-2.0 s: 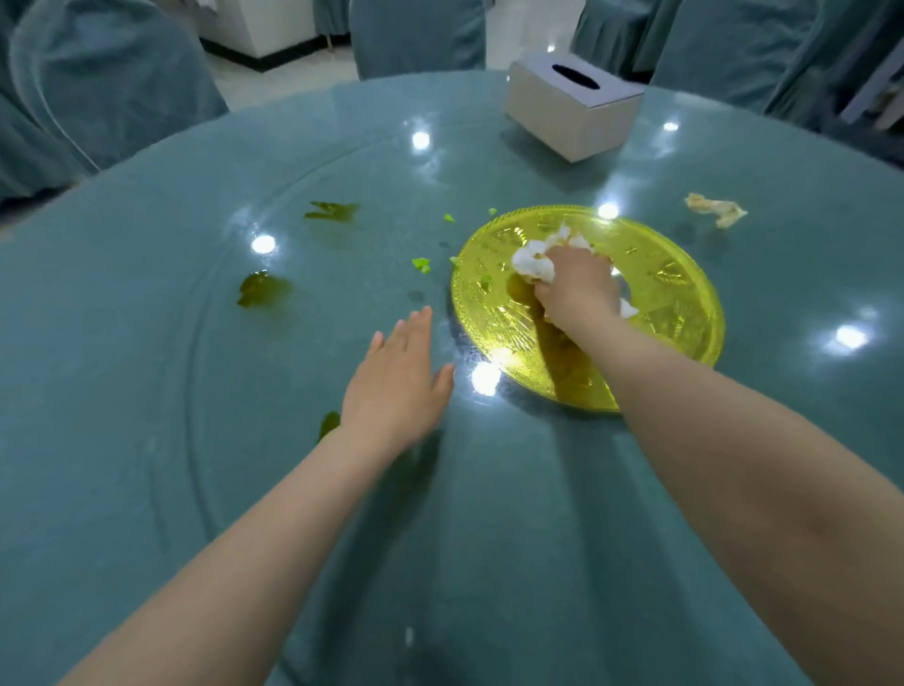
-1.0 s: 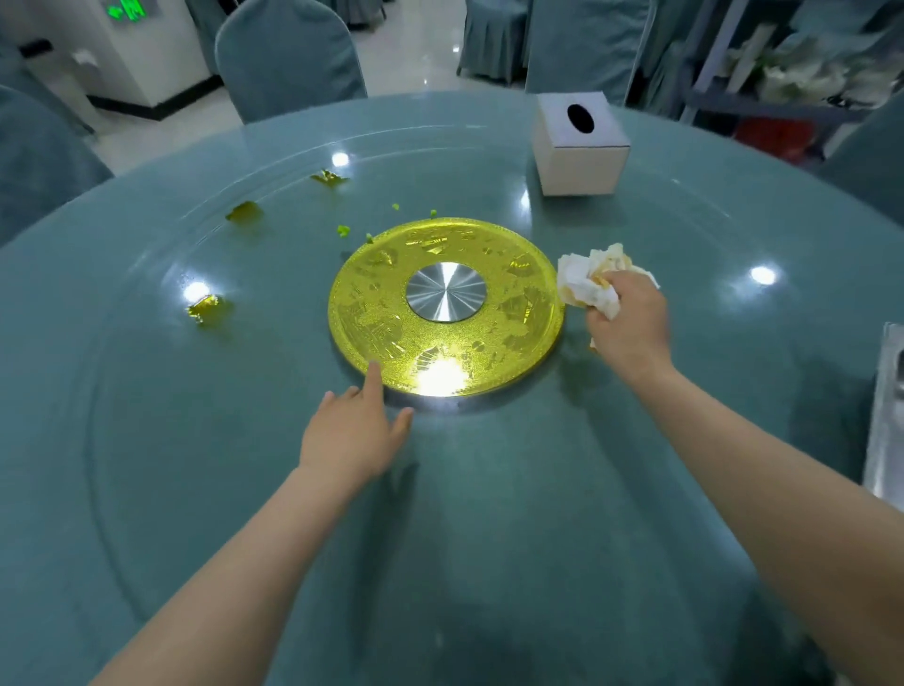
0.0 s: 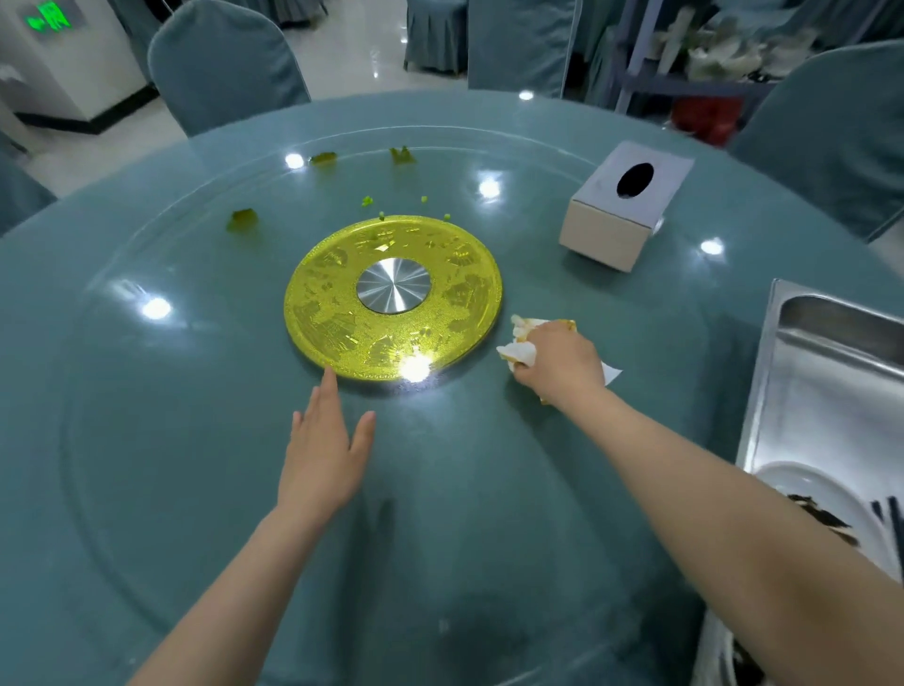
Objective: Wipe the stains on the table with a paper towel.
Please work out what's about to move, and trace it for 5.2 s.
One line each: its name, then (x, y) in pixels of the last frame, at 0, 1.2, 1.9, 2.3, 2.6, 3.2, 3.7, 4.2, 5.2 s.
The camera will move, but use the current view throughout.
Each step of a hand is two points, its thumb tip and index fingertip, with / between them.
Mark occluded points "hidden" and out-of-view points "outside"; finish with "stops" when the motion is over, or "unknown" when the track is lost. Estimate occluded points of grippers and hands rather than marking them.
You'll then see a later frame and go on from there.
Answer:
crumpled white paper towel: (528, 348) (647, 531) (778, 507) (815, 537) stops
gray tissue box: (624, 204) (624, 204) (464, 469) (403, 496) (382, 498) (350, 499) (317, 484) (296, 472) (286, 466)
left hand: (367, 409)/(326, 364) (457, 591)/(402, 510) (539, 659)/(499, 556) (449, 680)/(404, 578) (403, 685)/(350, 580) (340, 684)/(256, 583) (251, 673)/(148, 533) (194, 657)/(114, 508) (173, 655)/(110, 502)
right hand: (511, 360)/(525, 355) (685, 637)/(695, 555) (815, 577)/(857, 510) (720, 580)/(707, 537) (516, 635)/(501, 608) (319, 588)/(334, 577) (264, 514)/(256, 478) (221, 491)/(234, 469) (203, 481)/(210, 478)

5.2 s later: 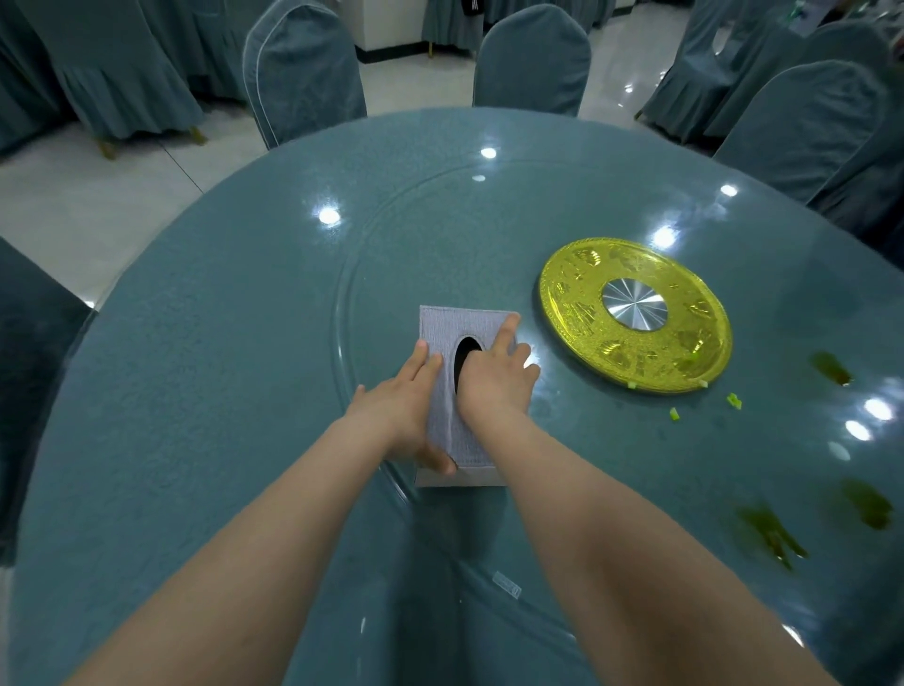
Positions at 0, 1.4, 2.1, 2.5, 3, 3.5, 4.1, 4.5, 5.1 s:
gray tissue box: (466, 393) (499, 420) (504, 423) (513, 424) (512, 424) (506, 413) (496, 379) (548, 313) (548, 313)
flat white paper towel sheet: hidden (495, 391) (498, 392) (537, 389) (548, 393) (580, 386) (683, 486) (723, 523) (859, 525)
left hand: (452, 472)/(437, 348) (476, 491)/(447, 365) (478, 493)/(450, 364) (475, 489)/(449, 363) (468, 483)/(445, 358) (453, 466)/(437, 347) (416, 390)/(411, 302) (517, 471)/(526, 395) (509, 543)/(498, 427)
right hand: (481, 370)/(475, 370) (521, 379)/(524, 381) (519, 381)/(522, 389) (603, 382)/(599, 393) (546, 435)/(568, 387) (631, 430)/(657, 403) (720, 495)/(719, 449) (756, 511)/(765, 518) (853, 574)/(847, 555)

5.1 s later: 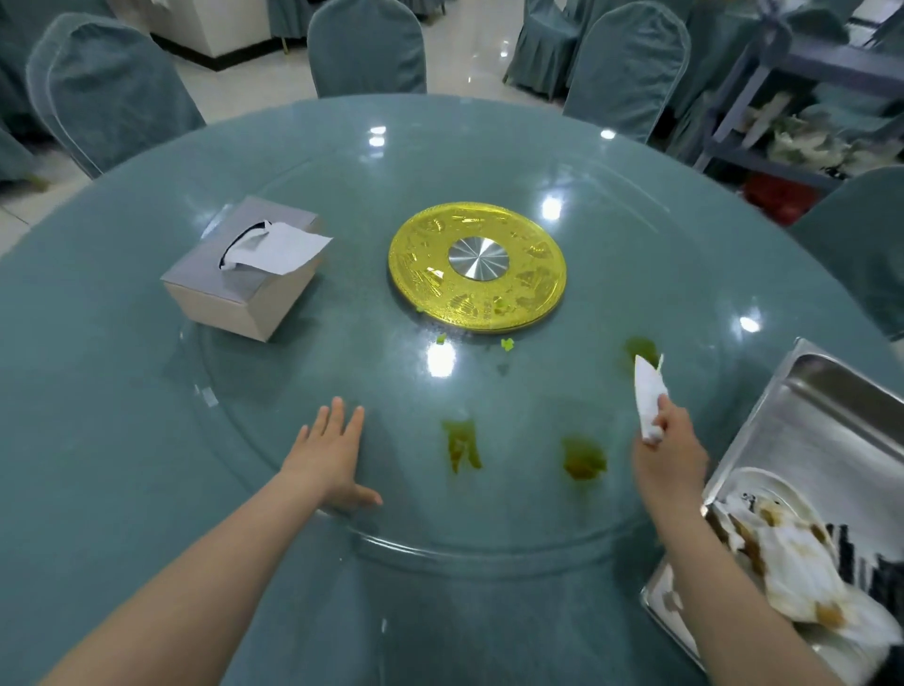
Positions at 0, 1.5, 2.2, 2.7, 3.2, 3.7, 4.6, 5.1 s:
flat white paper towel sheet: (650, 395) (570, 444) (420, 445) (557, 428) (393, 381) (508, 409) (591, 396) (537, 382)
left hand: (381, 497)/(357, 399) (384, 500)/(357, 403) (385, 499)/(359, 402) (375, 496)/(351, 398) (325, 474)/(323, 376) (307, 422)/(303, 343) (378, 446)/(335, 360) (372, 446)/(332, 359)
right hand: (651, 434)/(647, 421) (582, 485)/(568, 428) (450, 488)/(411, 446) (545, 475)/(543, 417) (401, 414)/(377, 376) (515, 448)/(493, 396) (568, 409)/(588, 379) (534, 417)/(523, 377)

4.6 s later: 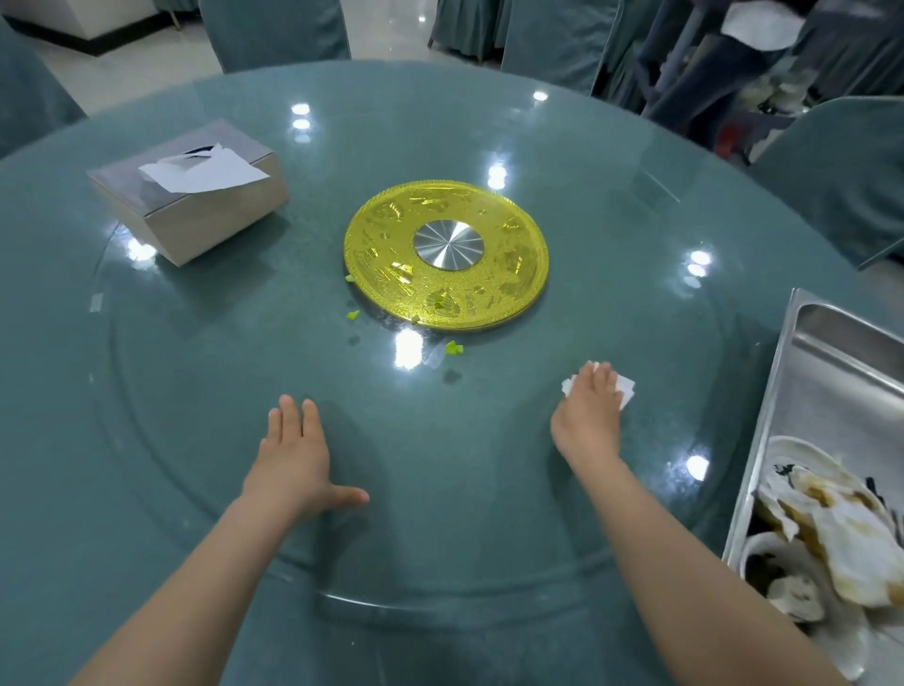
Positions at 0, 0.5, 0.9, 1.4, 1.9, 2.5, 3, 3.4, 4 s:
flat white paper towel sheet: (602, 386) (541, 380) (602, 433) (621, 400) (496, 335) (494, 311) (486, 296) (486, 325) (423, 331)
left hand: (372, 490)/(301, 393) (365, 492)/(297, 393) (357, 489)/(293, 390) (385, 495)/(323, 404) (345, 459)/(305, 383) (362, 479)/(283, 391) (367, 481)/(285, 394) (370, 481)/(286, 395) (384, 486)/(295, 401)
right hand: (579, 404)/(594, 367) (545, 421)/(524, 376) (613, 485)/(587, 428) (606, 434)/(614, 390) (494, 367)/(484, 323) (464, 334)/(475, 312) (456, 301)/(462, 292) (454, 346)/(466, 321) (415, 356)/(422, 312)

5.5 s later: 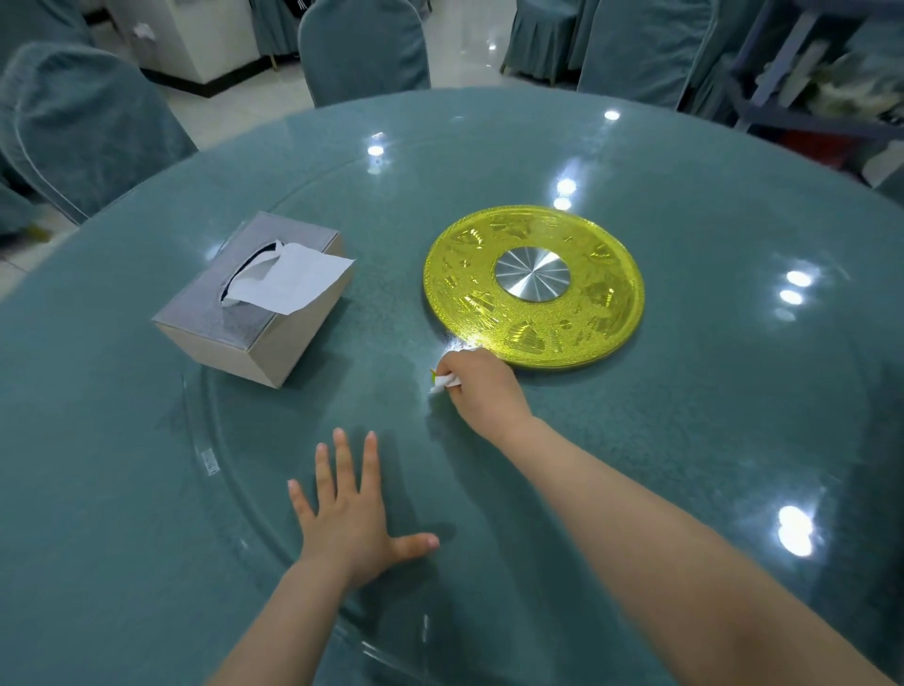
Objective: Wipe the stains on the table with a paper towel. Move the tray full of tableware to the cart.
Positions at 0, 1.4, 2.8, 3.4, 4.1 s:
flat white paper towel sheet: (448, 376) (639, 393) outside outside outside
left hand: (441, 536)/(360, 432) (436, 396)/(442, 395) outside outside outside
right hand: (457, 380)/(441, 378) (627, 394)/(638, 395) outside outside outside

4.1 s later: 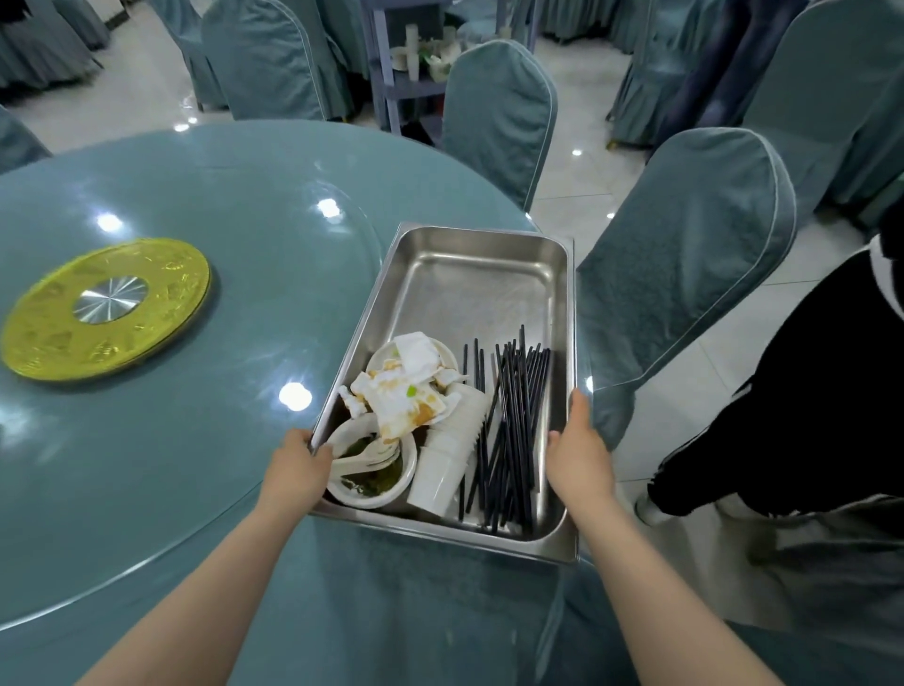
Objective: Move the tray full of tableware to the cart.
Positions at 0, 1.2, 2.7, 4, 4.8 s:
steel tray of tableware: (460, 375) (458, 429) (578, 625) hidden hidden
left hand: (325, 443)/(315, 443) (342, 444)/(331, 405) outside/(372, 657) unknown
right hand: (563, 437)/(578, 389) (573, 448)/(591, 391) outside unknown

